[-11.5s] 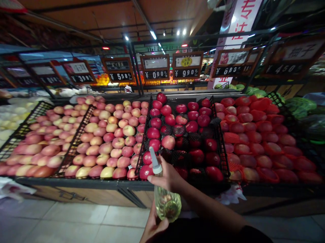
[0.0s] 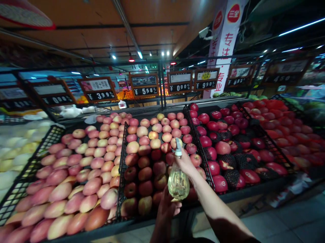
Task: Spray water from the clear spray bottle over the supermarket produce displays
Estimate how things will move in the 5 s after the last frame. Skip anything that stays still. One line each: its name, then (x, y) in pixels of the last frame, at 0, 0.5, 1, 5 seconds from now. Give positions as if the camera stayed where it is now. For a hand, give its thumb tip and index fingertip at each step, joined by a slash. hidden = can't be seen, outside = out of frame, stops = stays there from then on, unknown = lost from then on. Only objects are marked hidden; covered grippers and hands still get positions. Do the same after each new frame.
clear spray bottle: (178, 176) (194, 167) (149, 174) (16, 206)
left hand: (176, 201)/(168, 183) (189, 191)/(180, 173) (155, 195)/(145, 185) (6, 234)/(42, 210)
right hand: (170, 156)/(173, 152) (188, 146)/(192, 143) (133, 162)/(134, 155) outside/(5, 176)

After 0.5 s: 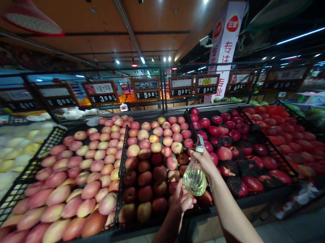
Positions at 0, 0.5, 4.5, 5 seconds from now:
clear spray bottle: (195, 173) (150, 178) (14, 209) (32, 189)
left hand: (190, 197)/(180, 179) (156, 201)/(145, 190) (2, 238)/(39, 214) unknown
right hand: (189, 151)/(193, 148) (134, 166)/(135, 159) outside/(6, 178) unknown

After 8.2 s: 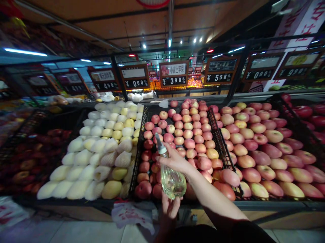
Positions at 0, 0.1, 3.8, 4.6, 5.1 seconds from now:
clear spray bottle: (171, 175) (177, 176) (186, 225) outside outside
left hand: (175, 194)/(166, 181) (184, 196)/(178, 180) unknown
right hand: (156, 159)/(156, 147) (164, 157)/(163, 147) (169, 204)/(167, 186) (235, 222)/(232, 208) unknown

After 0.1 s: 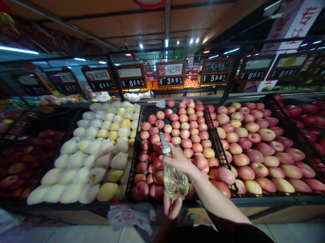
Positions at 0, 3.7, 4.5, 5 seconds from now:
clear spray bottle: (174, 175) (183, 224) outside outside
right hand: (160, 158)/(160, 147) (165, 204)/(164, 186) (230, 219)/(228, 206) unknown

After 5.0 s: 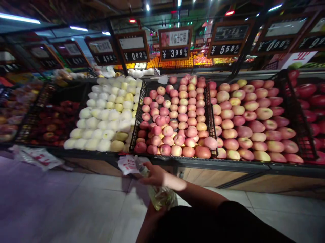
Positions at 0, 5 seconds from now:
clear spray bottle: (159, 191) (80, 153)
left hand: (165, 206)/(163, 191) (70, 164)/(91, 155)

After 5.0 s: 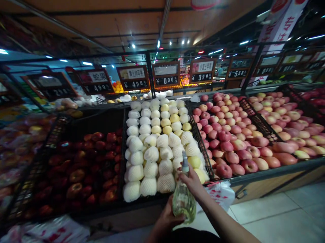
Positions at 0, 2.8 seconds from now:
clear spray bottle: (184, 196) (154, 158)
left hand: (183, 218)/(182, 196) (155, 167)/(154, 162)
right hand: (177, 172)/(179, 168) (144, 142)/(146, 139)

